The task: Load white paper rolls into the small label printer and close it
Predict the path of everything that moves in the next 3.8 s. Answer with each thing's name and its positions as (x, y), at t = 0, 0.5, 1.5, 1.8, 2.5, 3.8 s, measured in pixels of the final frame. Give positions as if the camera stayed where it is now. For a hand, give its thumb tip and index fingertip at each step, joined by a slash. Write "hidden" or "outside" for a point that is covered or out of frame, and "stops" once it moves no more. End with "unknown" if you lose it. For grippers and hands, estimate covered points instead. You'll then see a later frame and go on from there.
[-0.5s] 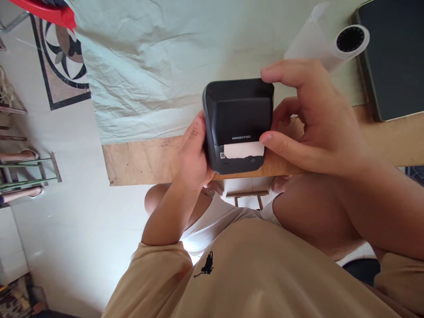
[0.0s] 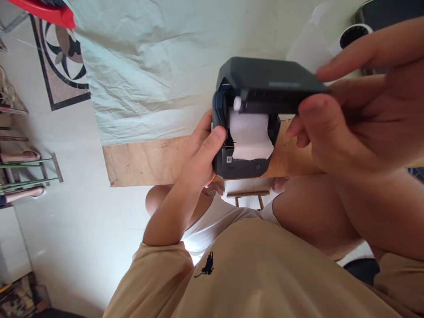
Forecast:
small black label printer: (245, 129) (254, 138) (239, 127) (240, 127) (241, 127) (242, 131)
white paper roll with small core: (250, 131) (257, 138) (286, 94) (284, 93) (284, 93) hidden
white paper roll with wide black core: (341, 46) (341, 46) (341, 46) (341, 46) (336, 75) hidden
left hand: (212, 114)/(235, 115) (234, 122)/(238, 116) (210, 114)/(233, 116) (210, 113)/(235, 115) (212, 112)/(235, 115) (224, 131)/(231, 113)

